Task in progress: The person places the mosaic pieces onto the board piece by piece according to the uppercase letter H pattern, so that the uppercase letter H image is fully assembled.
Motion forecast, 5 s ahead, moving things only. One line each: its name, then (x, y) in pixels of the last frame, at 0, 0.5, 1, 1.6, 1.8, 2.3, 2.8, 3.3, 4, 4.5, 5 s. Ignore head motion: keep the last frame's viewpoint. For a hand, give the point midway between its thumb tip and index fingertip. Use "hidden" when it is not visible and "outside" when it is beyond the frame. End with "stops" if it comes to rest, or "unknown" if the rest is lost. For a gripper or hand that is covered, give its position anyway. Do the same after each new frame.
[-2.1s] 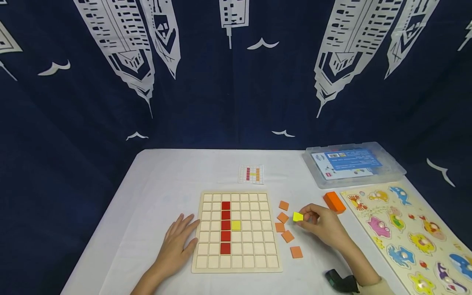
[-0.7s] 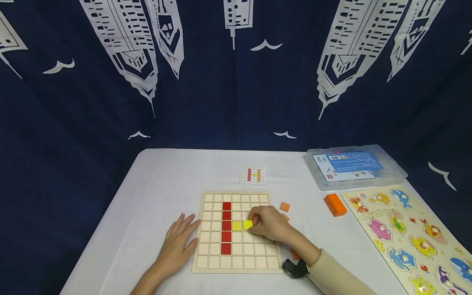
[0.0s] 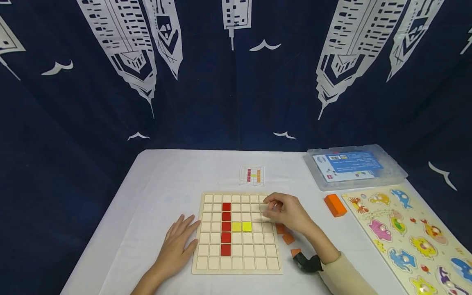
orange square mosaic tile: (285, 207) (285, 207) (285, 207) (285, 207) (285, 207) (285, 207) (282, 201) (258, 203) (255, 207) stops
right hand: (269, 210) (293, 201) (292, 204) (291, 208) (291, 208) (293, 208) (290, 203) (266, 205) (262, 208) (280, 204) (294, 217)

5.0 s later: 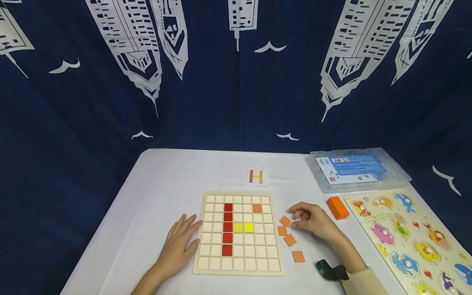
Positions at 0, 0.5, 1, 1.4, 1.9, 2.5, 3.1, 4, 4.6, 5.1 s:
orange square mosaic tile: (285, 221) (285, 221) (285, 221) (285, 221) (287, 221) (287, 220) (290, 214) (260, 215) stops
right hand: (296, 219) (293, 221) (292, 221) (292, 221) (294, 222) (295, 221) (299, 215) (267, 217) (274, 216) (301, 233)

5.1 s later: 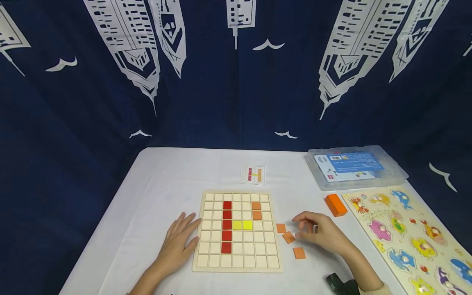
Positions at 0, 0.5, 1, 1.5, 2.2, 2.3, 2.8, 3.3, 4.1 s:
orange square mosaic tile: (299, 253) (299, 253) (299, 253) (299, 252) (302, 241) (303, 236) (289, 223) (266, 219) (258, 224)
right hand: (299, 230) (304, 249) (305, 252) (306, 254) (310, 244) (312, 239) (297, 226) (273, 222) (265, 226)

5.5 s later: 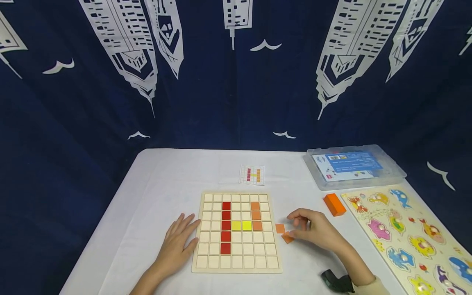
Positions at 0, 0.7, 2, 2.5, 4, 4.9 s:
orange square mosaic tile: (288, 238) (288, 238) (294, 225) (271, 224) (258, 237) (258, 237)
right hand: (293, 228) (294, 238) (302, 229) (279, 227) (282, 217) (289, 225)

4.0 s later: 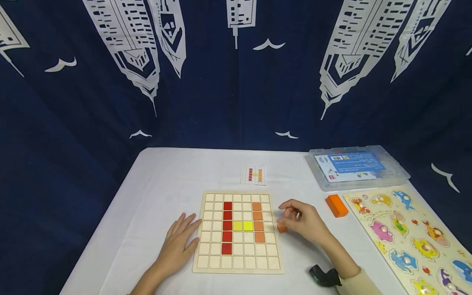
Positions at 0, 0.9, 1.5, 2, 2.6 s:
right hand: (284, 217) (291, 226) (289, 228) (293, 229) (287, 236)

